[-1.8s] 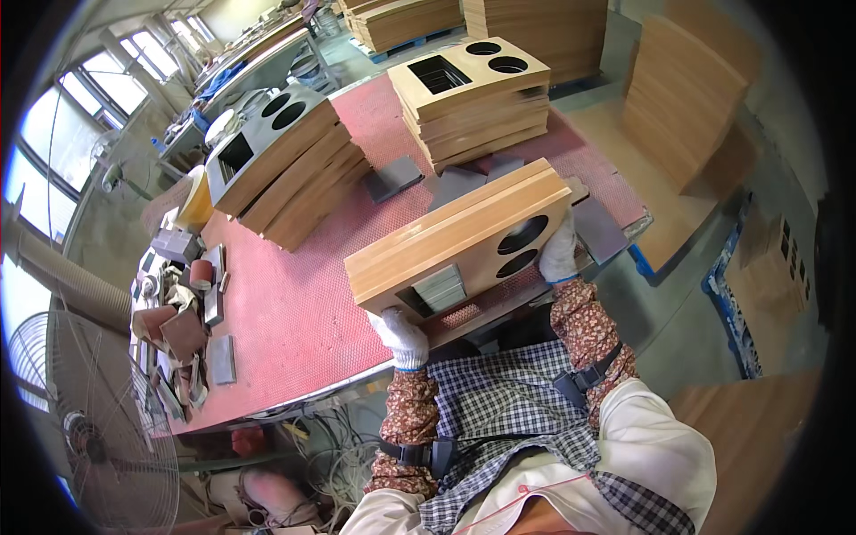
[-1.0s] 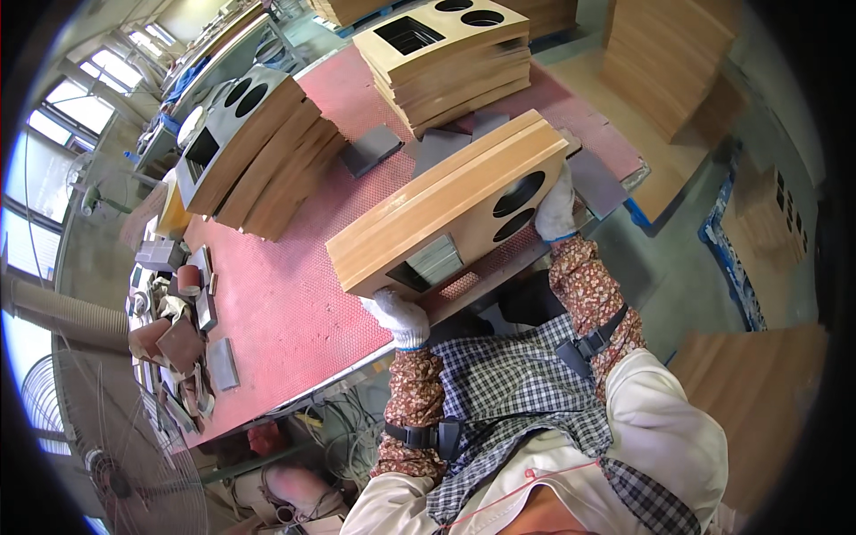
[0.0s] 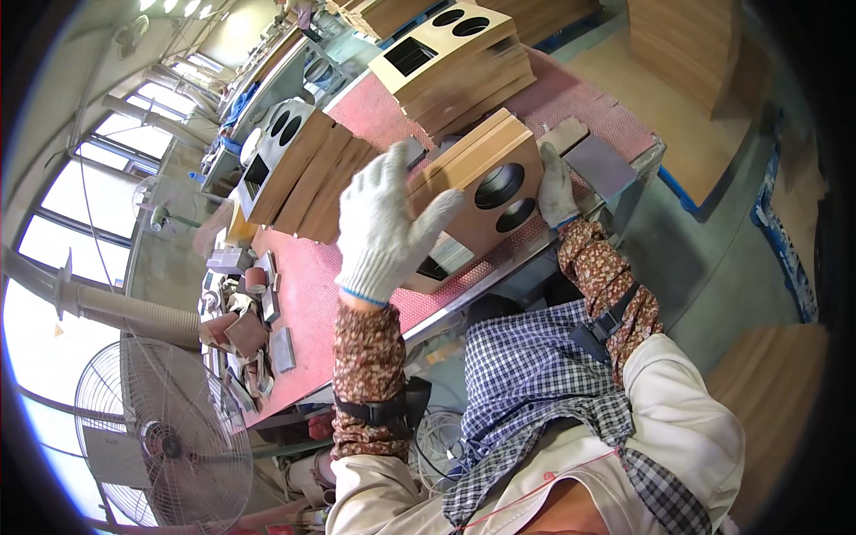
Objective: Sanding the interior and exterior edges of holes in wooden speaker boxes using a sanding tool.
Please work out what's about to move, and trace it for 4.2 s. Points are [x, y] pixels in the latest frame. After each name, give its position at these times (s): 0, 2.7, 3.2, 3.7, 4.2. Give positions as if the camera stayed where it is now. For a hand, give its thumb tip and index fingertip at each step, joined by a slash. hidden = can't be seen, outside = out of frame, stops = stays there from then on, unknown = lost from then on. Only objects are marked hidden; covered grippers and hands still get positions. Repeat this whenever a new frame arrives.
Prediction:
left hand: [446, 193]/[398, 145] [486, 196]/[439, 165] [485, 197]/[440, 170] stops
right hand: [548, 144]/[520, 155] [516, 154]/[521, 135] [524, 155]/[534, 139] stops

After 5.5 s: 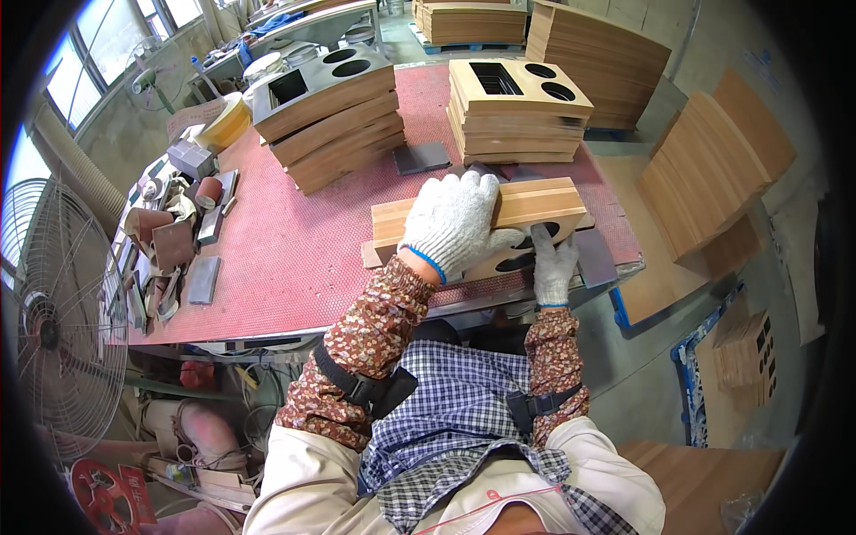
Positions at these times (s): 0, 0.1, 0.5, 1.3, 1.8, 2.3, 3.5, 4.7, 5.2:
dark sandpaper sheet: [594, 257] [594, 257] [594, 257] [594, 257] [585, 251] [566, 266] [520, 271] [498, 270] [498, 274]
left hand: [518, 234]/[484, 193] [519, 233]/[484, 192] [518, 234]/[484, 195] [515, 234]/[484, 197] [515, 239]/[483, 203] [512, 231]/[480, 192] [514, 233]/[485, 191] [504, 234]/[477, 192] [498, 235]/[472, 195]
right hand: [534, 226]/[549, 212] [539, 228]/[551, 213] [582, 229]/[554, 209] [569, 231]/[562, 216] [564, 261]/[593, 239] [560, 281]/[570, 268] [507, 286]/[509, 269] [489, 287]/[491, 265] [484, 293]/[494, 266]

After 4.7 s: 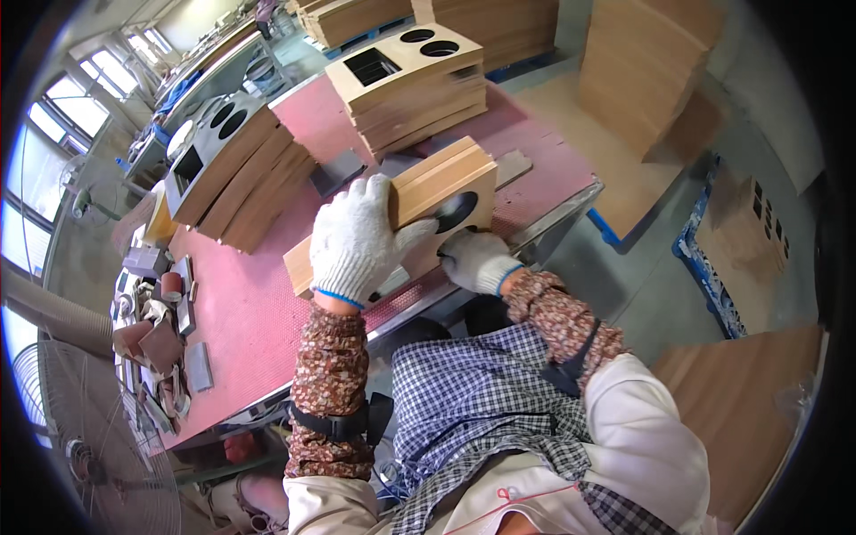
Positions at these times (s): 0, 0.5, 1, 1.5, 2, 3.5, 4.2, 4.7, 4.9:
left hand: [426, 221]/[383, 192] [421, 224]/[380, 196] [416, 224]/[376, 195] [426, 225]/[383, 194] [424, 223]/[382, 196] [422, 220]/[379, 186] [417, 222]/[379, 187] [408, 228]/[371, 195] [415, 225]/[376, 192]
right hand: [448, 270]/[444, 246] [443, 280]/[444, 248] [426, 263]/[422, 261] [464, 244]/[451, 243] [456, 263]/[448, 250] [453, 272]/[443, 246] [439, 269]/[437, 248] [435, 249]/[431, 248] [449, 235]/[444, 235]

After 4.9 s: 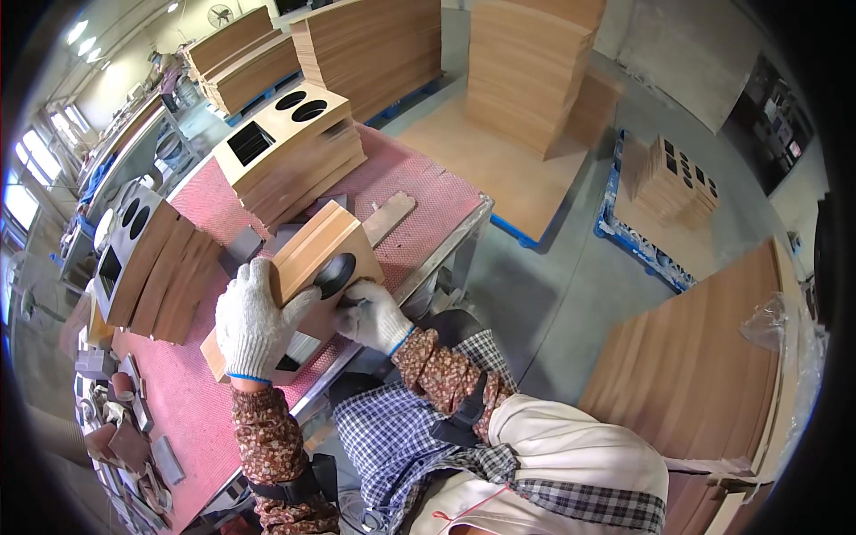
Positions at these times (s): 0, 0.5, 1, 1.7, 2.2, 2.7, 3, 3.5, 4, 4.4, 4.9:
left hand: [310, 295]/[269, 272] [310, 297]/[270, 274] [314, 290]/[273, 275] [316, 292]/[272, 275] [313, 294]/[279, 247] [312, 293]/[275, 251] [309, 293]/[276, 253] [318, 289]/[280, 267] [317, 277]/[280, 264] [317, 273]/[278, 257] [320, 273]/[282, 263]
right hand: [351, 292]/[347, 294] [358, 326]/[349, 314] [374, 317]/[354, 302] [355, 331]/[349, 298] [346, 333]/[341, 322] [363, 318]/[353, 303] [362, 319]/[356, 304] [365, 319]/[353, 294] [349, 330]/[343, 308] [341, 339]/[335, 325] [362, 302]/[354, 307]

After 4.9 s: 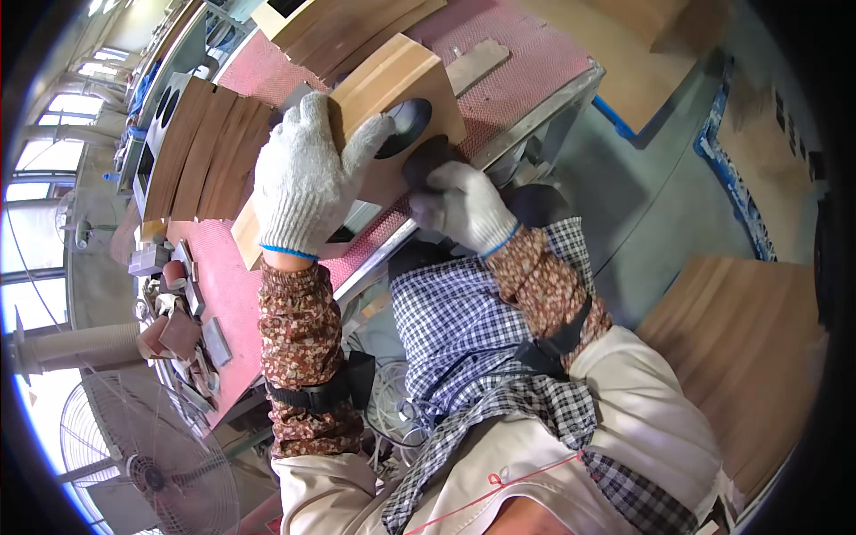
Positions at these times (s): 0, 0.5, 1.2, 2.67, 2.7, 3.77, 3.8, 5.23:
dark sandpaper sheet: [428, 165] [419, 163] [430, 164] [425, 168] [422, 171] [418, 162] [414, 162] [412, 176]
right hand: [435, 163]/[425, 169] [410, 189]/[403, 175] [440, 188]/[419, 159] [410, 190]/[405, 184] [410, 192]/[403, 183] [426, 173]/[414, 157] [430, 178]/[416, 158] [410, 190]/[401, 190]

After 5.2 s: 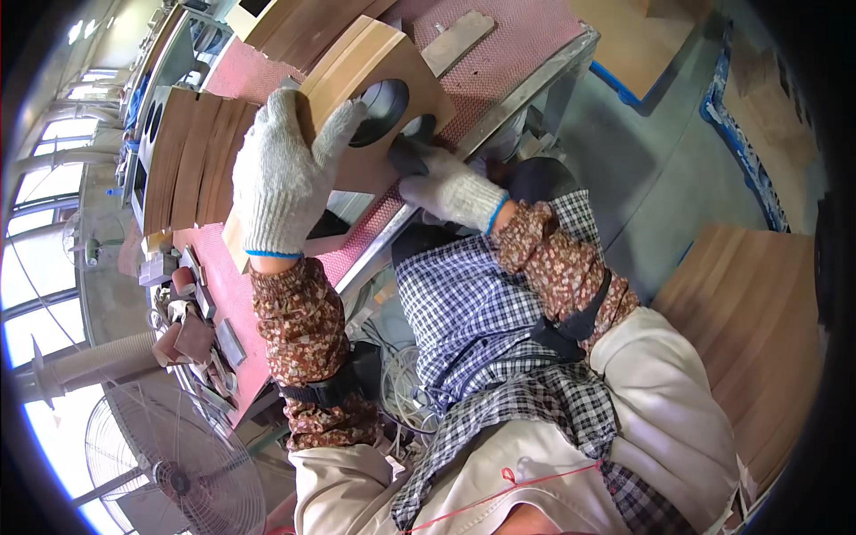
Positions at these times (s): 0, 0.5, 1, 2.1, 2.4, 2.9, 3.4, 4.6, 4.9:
dark sandpaper sheet: [408, 155] [411, 146] [425, 136] [423, 135] [415, 140] [420, 134] [421, 143] [419, 151] [419, 155]
right hand: [407, 170]/[398, 170] [408, 165]/[404, 155] [441, 163]/[415, 132] [440, 155]/[424, 130] [424, 154]/[420, 147] [405, 164]/[403, 159] [430, 152]/[416, 160] [425, 179]/[406, 139] [434, 184]/[418, 131]

